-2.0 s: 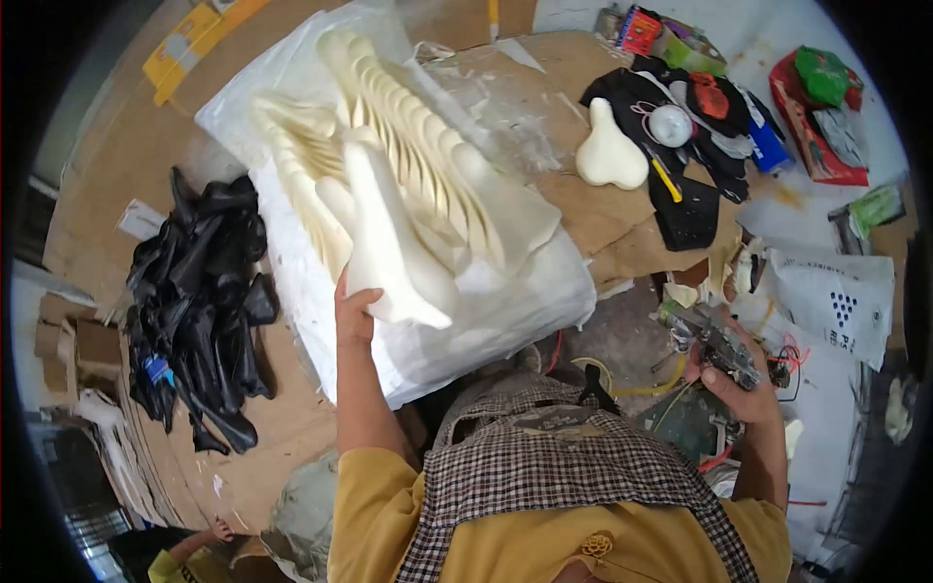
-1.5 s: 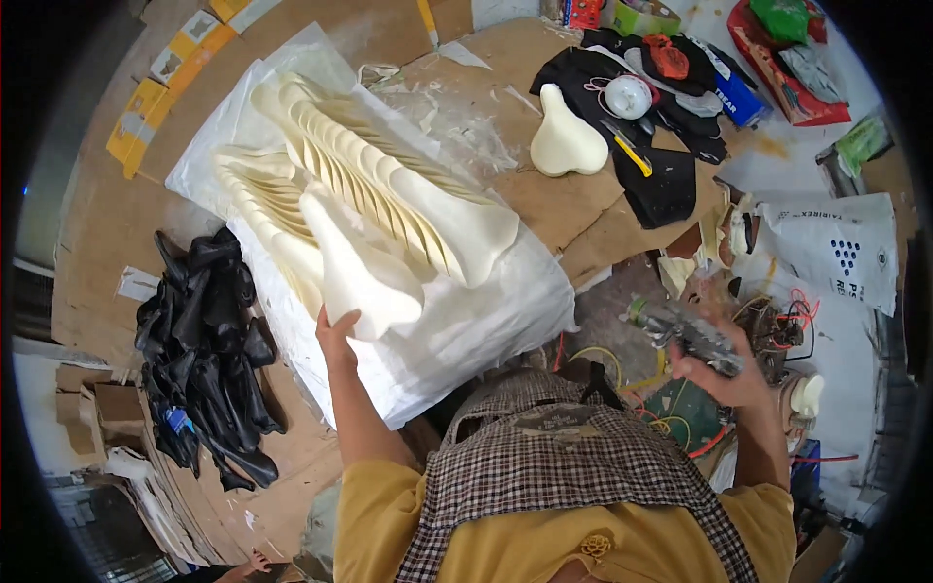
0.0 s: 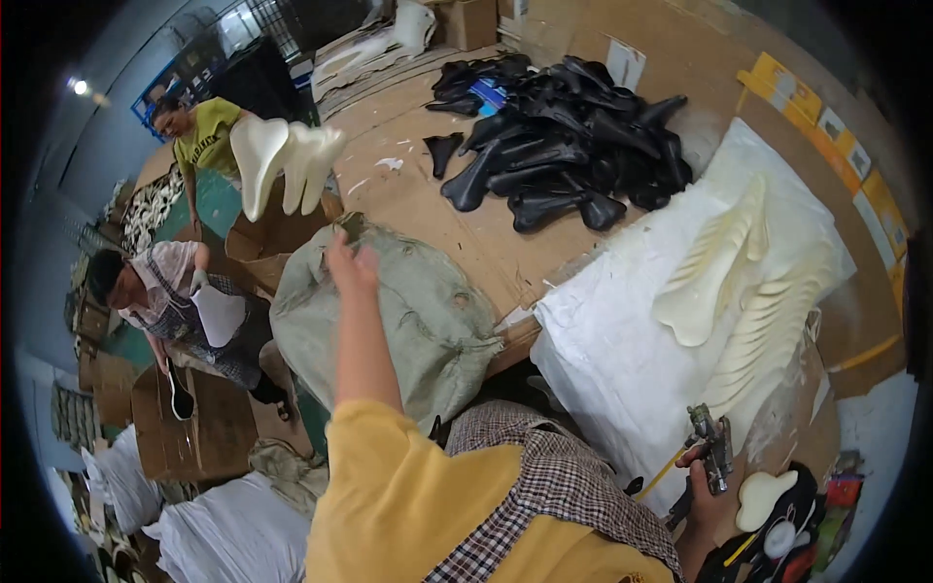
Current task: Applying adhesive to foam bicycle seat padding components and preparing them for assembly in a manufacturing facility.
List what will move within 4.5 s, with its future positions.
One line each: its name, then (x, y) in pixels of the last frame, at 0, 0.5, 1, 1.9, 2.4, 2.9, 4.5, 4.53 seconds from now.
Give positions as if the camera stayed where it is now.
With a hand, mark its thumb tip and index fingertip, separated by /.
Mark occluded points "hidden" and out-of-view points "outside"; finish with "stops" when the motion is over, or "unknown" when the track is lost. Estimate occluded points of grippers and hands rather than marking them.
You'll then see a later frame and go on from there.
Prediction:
metal glue spray gun: (710, 446) (693, 422) (689, 431) (680, 452) (672, 453) (677, 459) (703, 447) (700, 443)
bunch of cream foam seat pads: (284, 163) (302, 229) hidden hidden hidden hidden hidden hidden
white padded saddle with black base: (179, 394) (179, 394) (179, 394) (179, 394) (417, 389) (433, 357) (613, 292) (613, 292)
left hand: (346, 232)/(346, 235) (467, 294)/(463, 289) (458, 345)/(453, 338) (413, 395)/(401, 376) (402, 443)/(381, 429) (417, 408)/(398, 395) (556, 318)/(547, 305) (546, 316)/(539, 305)
right hand: (696, 463)/(714, 433) (678, 436)/(682, 425) (676, 446)/(681, 425) (668, 468)/(680, 437) (660, 468)/(671, 437) (665, 472)/(681, 443) (689, 464)/(709, 433) (688, 461)/(709, 427)

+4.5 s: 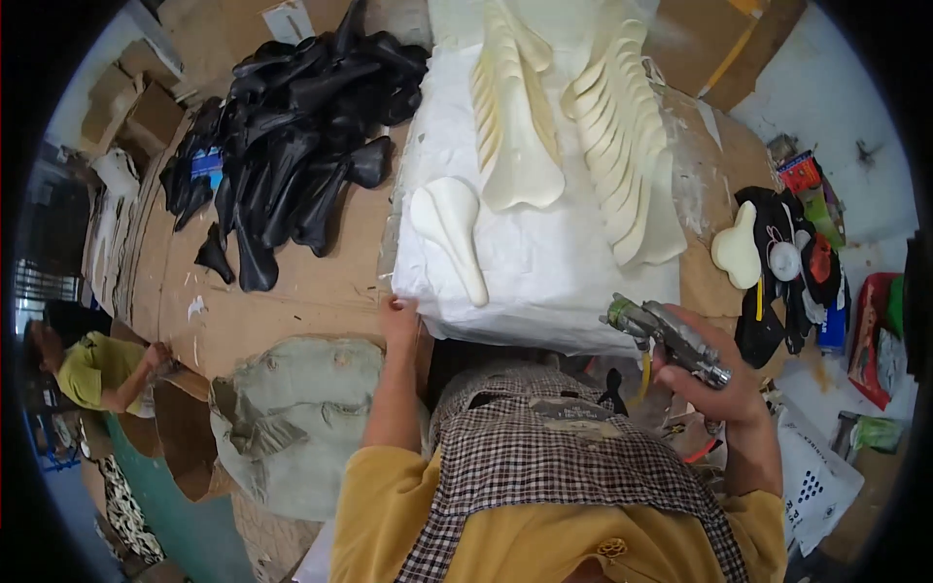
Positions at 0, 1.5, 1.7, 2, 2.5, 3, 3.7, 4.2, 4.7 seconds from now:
metal glue spray gun: (669, 341) (716, 354) (729, 357) (730, 382) (736, 358) (721, 345) (722, 351) (693, 361) (706, 382)
black printed seat cover with white backing: (312, 564) (312, 564) (312, 564) (312, 564) (312, 564) (346, 529) (352, 526) (398, 456) (539, 267)
left hand: (425, 294)/(410, 290) (411, 400)/(408, 397) (415, 411)/(414, 409) (419, 423)/(416, 420) (362, 457)/(353, 449) (317, 539)/(308, 534) (340, 552)/(331, 541) (361, 462)/(351, 444) (520, 238)/(521, 213)
right hand: (671, 374)/(665, 313) (711, 387)/(706, 323) (721, 395)/(716, 334) (725, 416)/(718, 362) (725, 396)/(721, 342) (714, 379)/(709, 324) (715, 377)/(710, 330) (686, 387)/(687, 342) (695, 401)/(705, 364)

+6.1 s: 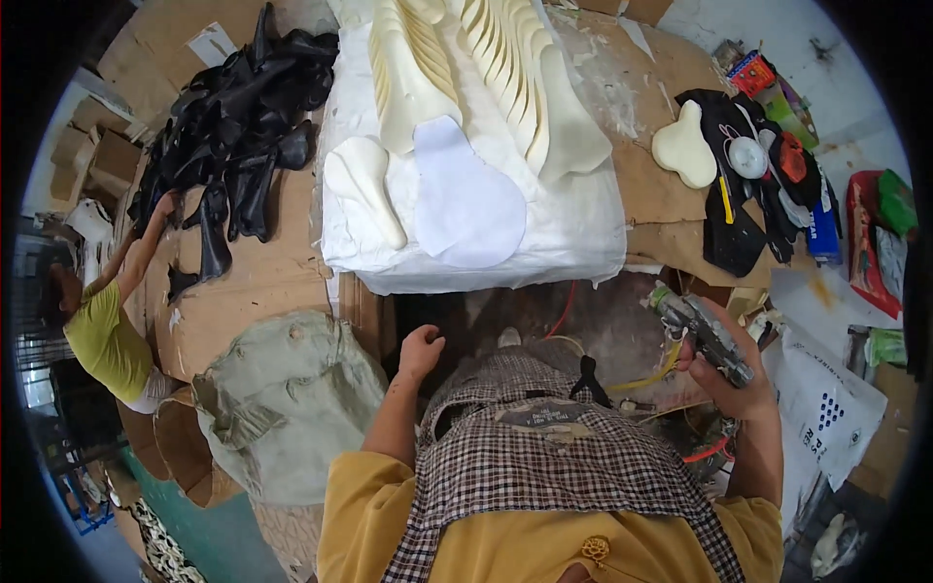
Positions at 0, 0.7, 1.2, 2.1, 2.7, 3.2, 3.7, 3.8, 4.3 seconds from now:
metal glue spray gun: (703, 334) (679, 380) (708, 391) (683, 358) (676, 404) (692, 367) (710, 346) (708, 350) (702, 371)
left hand: (442, 340)/(435, 330) (410, 370)/(406, 365) (411, 371)/(409, 366) (407, 372)/(405, 369) (409, 370)/(407, 366) (415, 341)/(415, 333) (434, 266)/(430, 257) (436, 263)/(432, 256) (441, 259)/(440, 254)
right hand: (690, 370)/(693, 305) (662, 421)/(669, 346) (688, 424)/(704, 355) (657, 392)/(673, 314) (662, 432)/(675, 368) (673, 410)/(685, 330) (686, 394)/(689, 324) (689, 395)/(693, 328) (690, 403)/(698, 333)

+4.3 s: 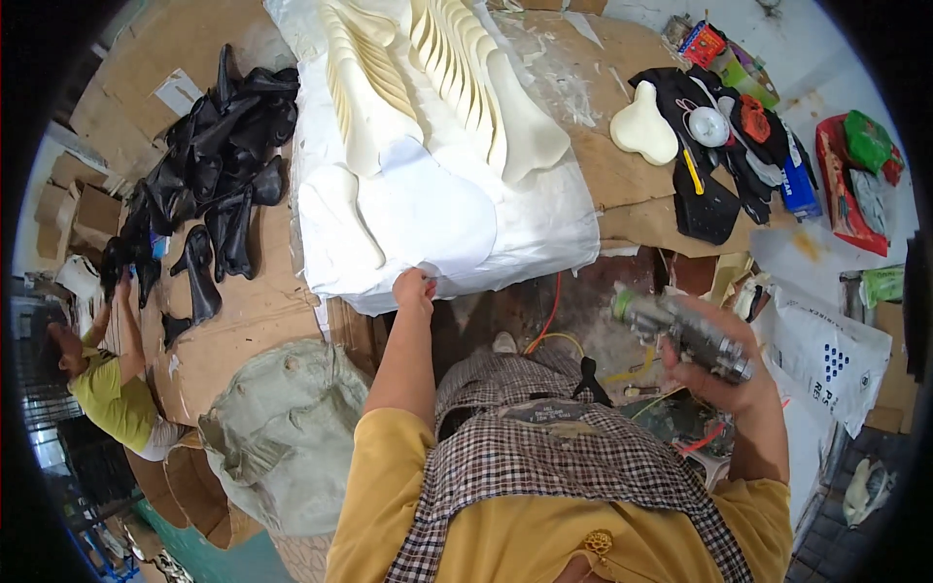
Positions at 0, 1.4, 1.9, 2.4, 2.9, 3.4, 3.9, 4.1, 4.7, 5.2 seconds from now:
metal glue spray gun: (685, 332) (578, 217) (607, 164) (609, 171) stops
white padded saddle with black base: (337, 206) (337, 206) (337, 206) (337, 206) (337, 206) (331, 219) (329, 213) (328, 204) (318, 280) (305, 309)
black printed seat cover with white backing: (434, 213) (295, 358) (268, 526) (267, 528) (277, 546) (292, 557) (299, 563) (307, 555) outside outside
left hand: (422, 272)/(420, 268) (259, 396)/(254, 376) (260, 573)/(248, 564) outside/(245, 579) outside outside outside outside (368, 538)/(367, 532) (392, 521)/(391, 516)
right hand: (679, 366)/(675, 296) (587, 233)/(579, 213) (597, 170)/(617, 145) (571, 178)/(573, 155) (401, 264)/(399, 226) (388, 252)/(382, 207) (383, 242)/(378, 191) (382, 219)/(381, 163) (356, 269)/(363, 221) (345, 301)/(347, 252)

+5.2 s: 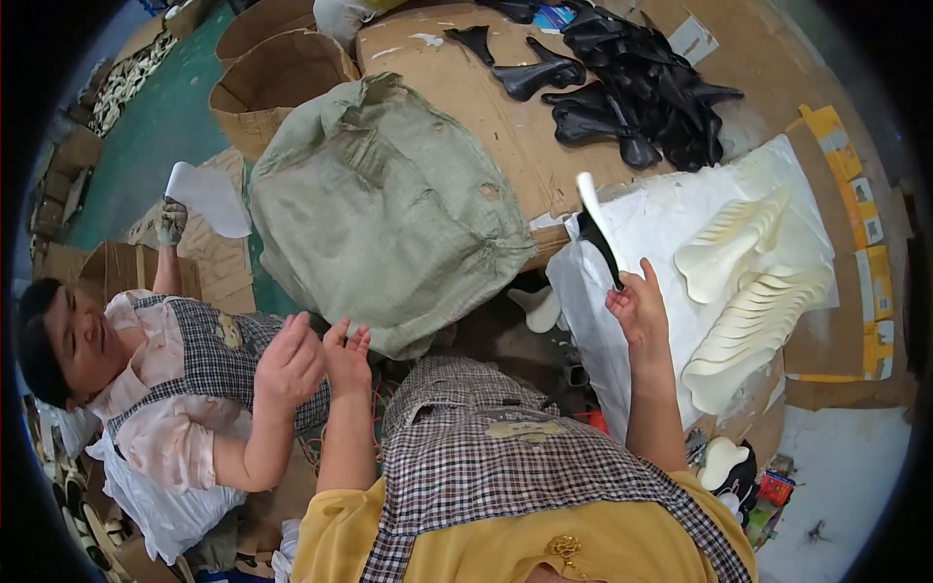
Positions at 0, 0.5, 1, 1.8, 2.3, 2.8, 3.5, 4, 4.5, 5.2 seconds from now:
metal glue spray gun: (694, 446) (694, 446) (694, 446) (694, 446) (694, 446) (694, 446) (694, 446) (693, 446) (705, 496) (737, 501)
white padded saddle with black base: (599, 229) (430, 217) (340, 256) (353, 272) (353, 319) (377, 241) hidden hidden hidden hidden
cream foam seat pad: (725, 379) (725, 379) (725, 379) (725, 379) (725, 379) (725, 379) (725, 379) (725, 379) (726, 378) (746, 311)
left hand: (338, 326)/(342, 322) (332, 342)/(336, 336) (389, 381)/(407, 358) (382, 320)/(415, 328) (353, 305)/(393, 304) (386, 303)/(396, 309) (623, 289)/(615, 291) (681, 353)/(687, 346) (685, 370)/(697, 355) (717, 291)/(722, 276)
right hand: (622, 275)/(640, 262) (491, 272)/(508, 234) (442, 311)/(449, 238) (435, 319)/(439, 237) (354, 301)/(378, 222) (471, 248)/(469, 224) (672, 450)/(681, 458) (659, 440)/(684, 439) (681, 492)/(695, 487) (701, 509)/(720, 487)

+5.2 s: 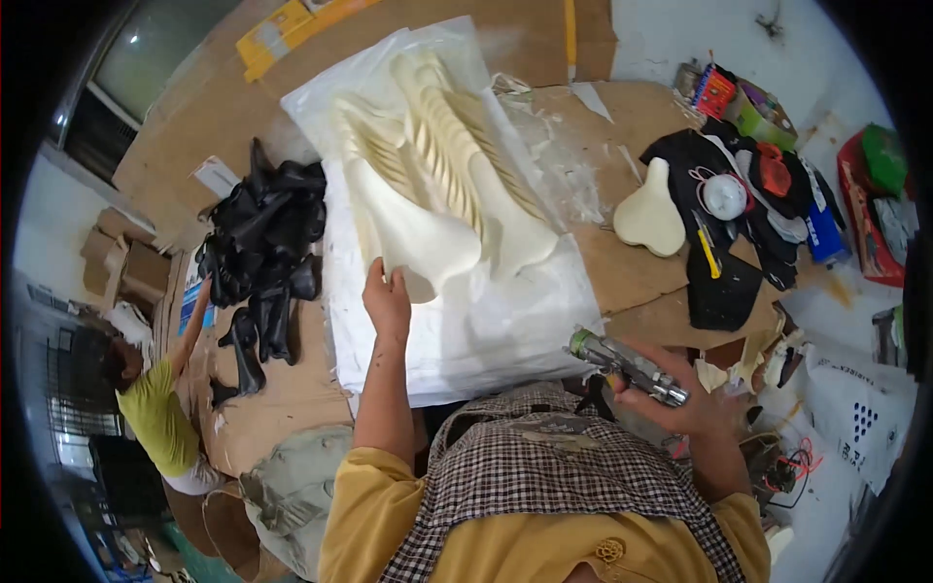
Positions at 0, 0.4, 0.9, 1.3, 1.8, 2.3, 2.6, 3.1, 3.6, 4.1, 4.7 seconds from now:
metal glue spray gun: (630, 367) (556, 356) (491, 330) (493, 296) (473, 259) (427, 264) (425, 276) (422, 280) (450, 281) (423, 259) (385, 234)
cream foam seat pad: (414, 236) (390, 278) (315, 312) (409, 259) (238, 390) (214, 507) hidden hidden hidden hidden hidden
cream foam seat pad: hidden hidden hidden hidden (384, 222) (384, 222) (384, 222) (314, 240) (398, 226) (290, 255) (207, 497)
left hand: (396, 271)/(382, 259) (374, 311)/(370, 303) (313, 341)/(309, 328) (390, 277)/(385, 262) (256, 414)/(259, 410) (276, 354)/(273, 354) (370, 263)/(363, 253) (310, 272)/(307, 273) (390, 246)/(386, 236) (304, 293)/(300, 288) (242, 380)/(238, 382)
right hand: (632, 400)/(622, 345) (568, 393)/(560, 328) (498, 368)/(511, 307) (499, 335)/(516, 287) (492, 277)/(488, 264) (444, 300)/(449, 254) (425, 317)/(454, 272) (427, 315)/(454, 274) (456, 313)/(474, 275) (435, 287)/(433, 252) (404, 268)/(405, 227)

